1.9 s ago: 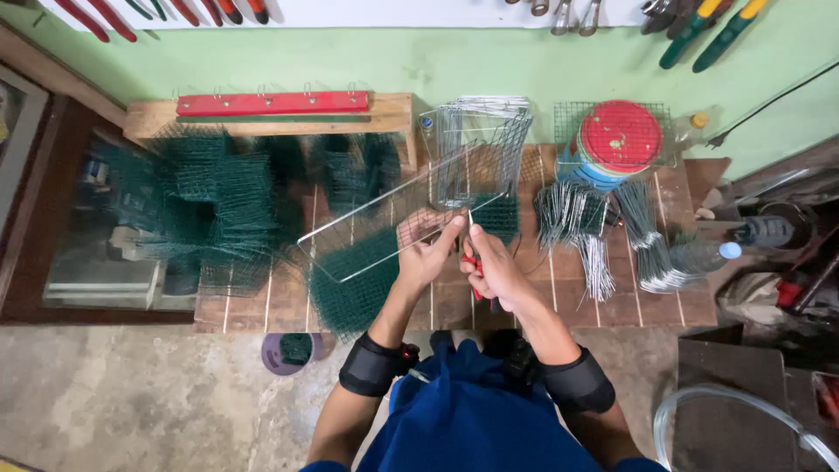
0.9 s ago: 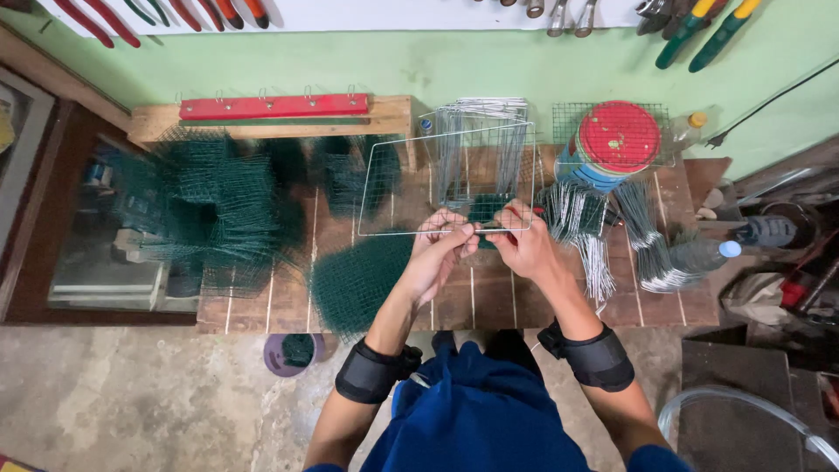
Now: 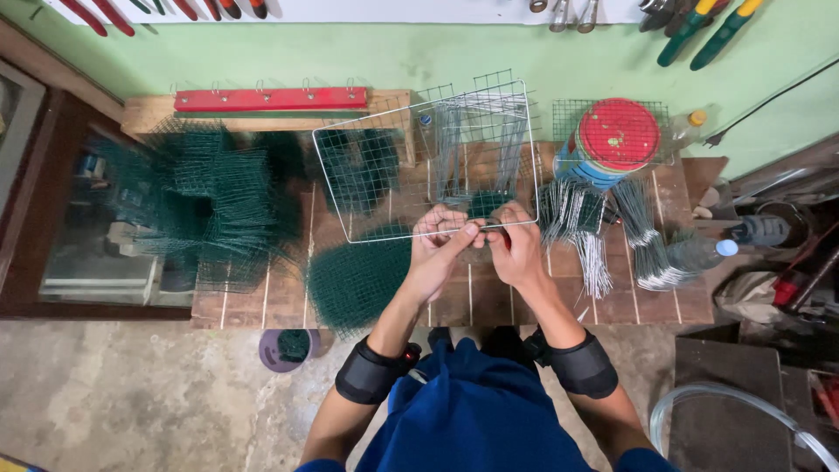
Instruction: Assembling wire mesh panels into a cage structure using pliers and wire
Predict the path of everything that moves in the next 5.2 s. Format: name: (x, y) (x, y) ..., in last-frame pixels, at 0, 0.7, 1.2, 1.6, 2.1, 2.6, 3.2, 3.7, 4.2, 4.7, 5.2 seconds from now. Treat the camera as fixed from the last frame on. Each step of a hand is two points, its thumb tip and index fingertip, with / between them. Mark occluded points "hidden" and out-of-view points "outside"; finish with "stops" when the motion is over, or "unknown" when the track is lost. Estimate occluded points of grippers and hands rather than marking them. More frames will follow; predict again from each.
green wire mesh cage piece with silver rectangular frame: (430, 165) (417, 167) (409, 178) (401, 178) (394, 166) (422, 166) (514, 131) (534, 138) (537, 133) (544, 143) (543, 140)
red-handled pliers: (496, 231) (487, 240) (480, 242) (474, 243) (476, 248) (516, 238) (595, 215) (625, 211) (598, 215) (587, 215) (590, 223)
left hand: (470, 229)/(465, 218) (466, 229)/(457, 223) (464, 230)/(450, 225) (460, 226)/(450, 220) (450, 217)/(442, 200) (468, 216)/(463, 200) (471, 198)/(434, 196) (526, 204)/(515, 177) (534, 201)/(521, 177) (538, 208)/(533, 191) (544, 212)/(540, 196)
right hand: (485, 230)/(491, 221) (481, 235)/(479, 240) (476, 240)/(465, 248) (475, 239)/(476, 263) (472, 248)/(476, 249) (489, 235)/(496, 219) (583, 196)/(573, 201) (602, 197)/(598, 193) (569, 206)/(580, 193) (548, 212)/(570, 197) (552, 216)/(578, 207)

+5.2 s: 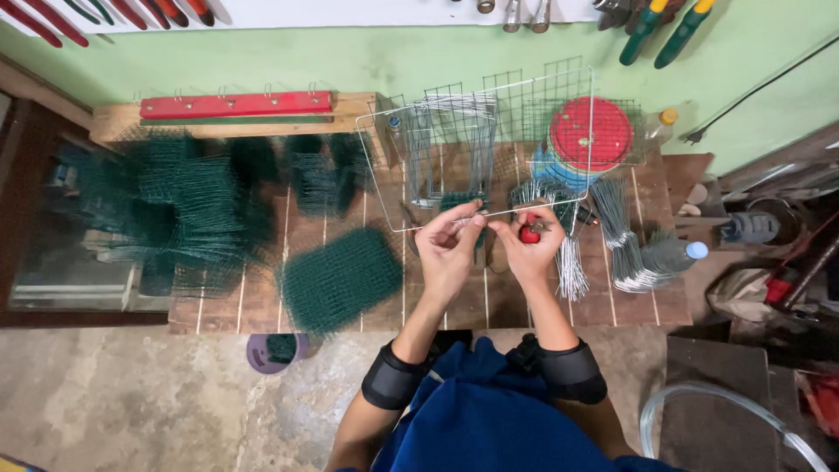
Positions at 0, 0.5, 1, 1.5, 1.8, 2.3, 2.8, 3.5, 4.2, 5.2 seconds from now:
green wire mesh cage piece with silver rectangular frame: (478, 148) (496, 157) (483, 144) (453, 140) (446, 146) (454, 159) (436, 162) (471, 168) (444, 162) (443, 172)
red-handled pliers: (531, 231) (531, 224) (530, 212) (479, 236) (476, 227) (470, 221) (453, 222) (478, 229) (467, 228) (455, 227)
left hand: (478, 221)/(476, 205) (487, 221)/(486, 206) (484, 214)/(481, 197) (463, 214)/(456, 194) (459, 216)/(452, 196) (457, 216)/(453, 202) (439, 218)/(433, 204) (445, 230)/(444, 210) (439, 230)/(436, 214) (439, 222)/(435, 211)
right hand: (494, 224)/(519, 214) (501, 215)/(522, 212) (502, 207)/(509, 205) (479, 225)/(469, 217) (474, 222)/(468, 217) (468, 220)/(455, 230) (452, 223)/(447, 224) (462, 235)/(475, 217) (453, 233)/(465, 227) (458, 227)/(452, 247)

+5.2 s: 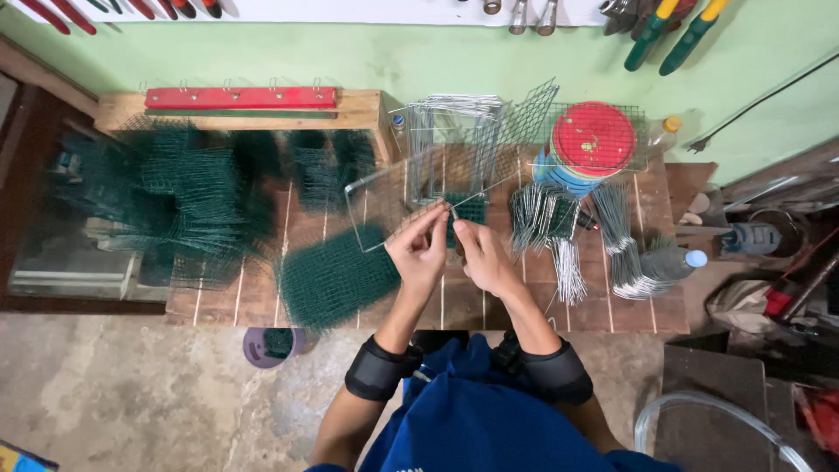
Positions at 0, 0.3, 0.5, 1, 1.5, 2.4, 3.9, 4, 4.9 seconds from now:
green wire mesh cage piece with silver rectangular frame: (448, 168) (443, 155) (434, 152) (391, 142) (399, 154) (450, 181) (446, 155) stops
red-handled pliers: (458, 223) (462, 219) (453, 217) (448, 216) (441, 229) (458, 227) (468, 232) (469, 234) (474, 236)
left hand: (442, 217)/(439, 206) (446, 211)/(443, 196) (437, 211)/(433, 193) (398, 210)/(380, 183) (388, 214)/(382, 191) (412, 230)/(414, 202) (392, 228)/(386, 197) (390, 230)/(379, 193) (378, 223)/(375, 202)
right hand: (461, 223)/(454, 243) (463, 219)/(456, 221) (453, 221)/(443, 232) (443, 218)/(439, 229) (421, 232)/(428, 216) (433, 240)/(451, 219) (466, 211)/(460, 215) stops

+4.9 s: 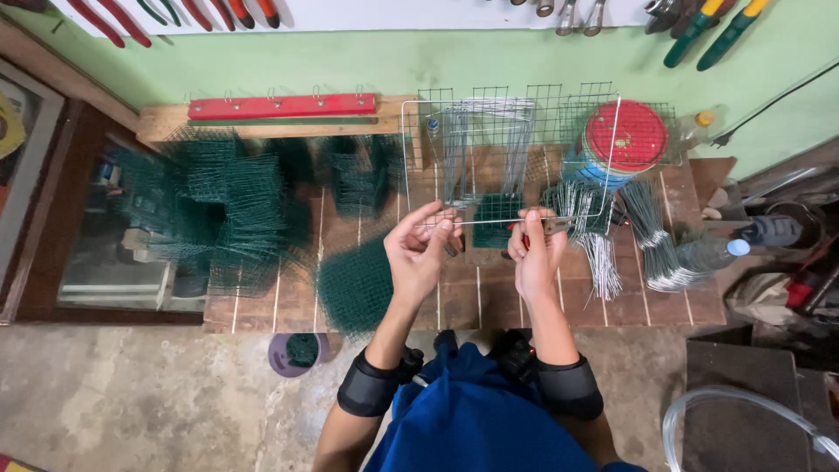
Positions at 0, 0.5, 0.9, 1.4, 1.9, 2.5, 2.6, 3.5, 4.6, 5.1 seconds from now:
green wire mesh cage piece with silver rectangular frame: (509, 157) (509, 154) (516, 153) (533, 161) (542, 163) (545, 170) (547, 165) (524, 151) (527, 154) (534, 155)
red-handled pliers: (540, 232) (529, 236) (516, 239) (522, 243) (517, 249) (529, 239) (517, 236) (479, 237) (479, 255) (486, 250)
left hand: (446, 223)/(440, 202) (446, 222)/(436, 194) (452, 224)/(442, 197) (464, 229)/(454, 201) (470, 233)/(463, 207) (482, 236)/(484, 224) (476, 229)/(479, 215) (460, 225)/(452, 205) (467, 230)/(461, 210) (469, 231)/(463, 214)
right hand: (534, 212)/(526, 218) (496, 228)/(512, 209) (479, 231)/(500, 217) (487, 232)/(508, 220) (485, 237)/(509, 223) (499, 231)/(516, 231) (491, 229)/(504, 227) (481, 242)/(480, 230) (488, 241)/(468, 240) (490, 243)/(476, 254)

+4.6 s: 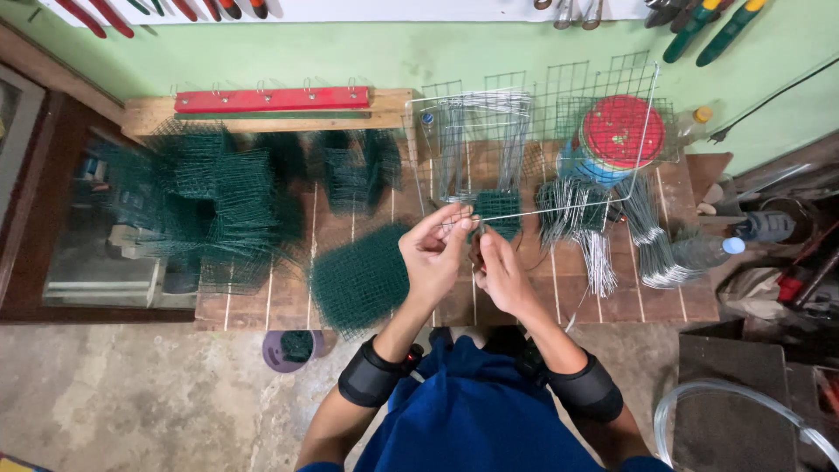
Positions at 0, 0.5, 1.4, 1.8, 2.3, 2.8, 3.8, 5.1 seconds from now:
green wire mesh cage piece with silver rectangular frame: (527, 147) (533, 148) (559, 187) (576, 198) (568, 185) (594, 224) (576, 196) (516, 153)
red-handled pliers: (478, 249) (485, 244) (498, 238) (503, 237) (503, 246) (504, 246) (501, 248) (480, 240)
left hand: (467, 224)/(460, 204) (468, 226)/(462, 208) (470, 233)/(469, 204) (474, 236)/(477, 209) (477, 237)/(479, 214) (483, 245)/(488, 217) (479, 240)/(480, 214) (451, 222)/(438, 195)
right hand: (487, 235)/(466, 234) (489, 238)/(475, 249) (489, 244)/(491, 225) (498, 247)/(497, 227) (492, 248)/(494, 238) (496, 256)/(497, 236) (490, 250)/(495, 245) (475, 246)/(476, 233)

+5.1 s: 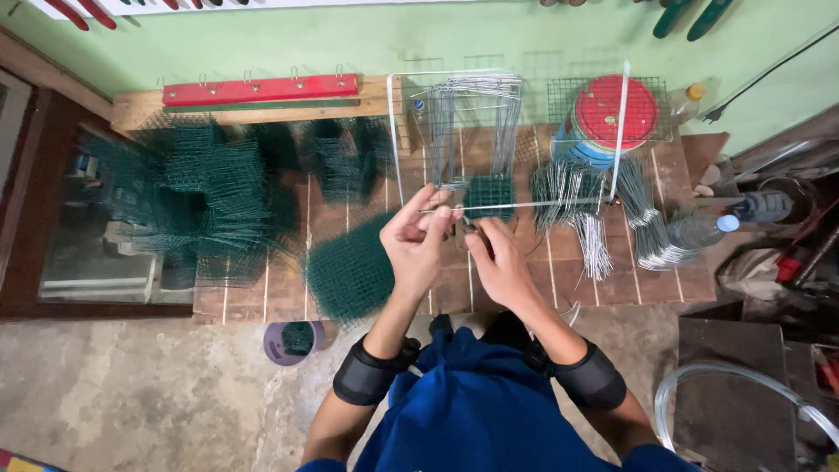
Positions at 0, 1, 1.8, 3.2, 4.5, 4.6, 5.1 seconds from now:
green wire mesh cage piece with silver rectangular frame: (509, 139) (512, 130) (513, 127) (442, 156) (474, 180) (477, 190) (503, 203)
red-handled pliers: (475, 229) (478, 222) (472, 222) (534, 215) (574, 206) (579, 202) (601, 207)
left hand: (444, 211)/(430, 185) (445, 210)/(435, 184) (453, 211)/(449, 198) (414, 207)/(397, 180) (367, 203)/(348, 176) (379, 204)/(383, 183) (408, 212)/(412, 188)
right hand: (470, 235)/(470, 223) (472, 224)/(472, 208) (471, 222)/(468, 215) (517, 205)/(522, 202) (567, 192)/(556, 188) (571, 189)/(562, 188) (595, 187)/(582, 185)

